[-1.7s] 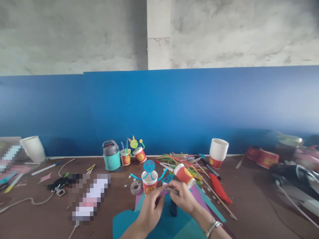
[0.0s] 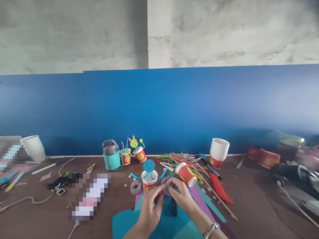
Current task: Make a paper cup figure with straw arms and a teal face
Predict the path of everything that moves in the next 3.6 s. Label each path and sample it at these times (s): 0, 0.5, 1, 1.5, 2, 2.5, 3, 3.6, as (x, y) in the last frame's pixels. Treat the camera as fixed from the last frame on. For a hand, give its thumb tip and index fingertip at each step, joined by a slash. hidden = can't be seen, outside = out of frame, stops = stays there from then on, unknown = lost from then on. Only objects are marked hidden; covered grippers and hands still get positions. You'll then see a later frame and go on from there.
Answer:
small teal paper piece: (165, 187) (164, 192) (159, 188) (162, 193) (162, 195) (163, 191) (162, 190) (160, 188)
left hand: (163, 192)/(165, 184) (165, 195)/(165, 197) (161, 190)/(160, 200) (162, 192)/(161, 201) (161, 194)/(161, 204) (164, 191)/(163, 204) (164, 191)/(161, 199) (161, 189)/(161, 197)
right hand: (166, 184)/(168, 189) (166, 190)/(168, 186) (163, 189)/(166, 194) (165, 194)/(166, 196) (164, 196)/(167, 194) (165, 193)/(164, 193) (164, 191)/(162, 189) (161, 189)/(164, 195)

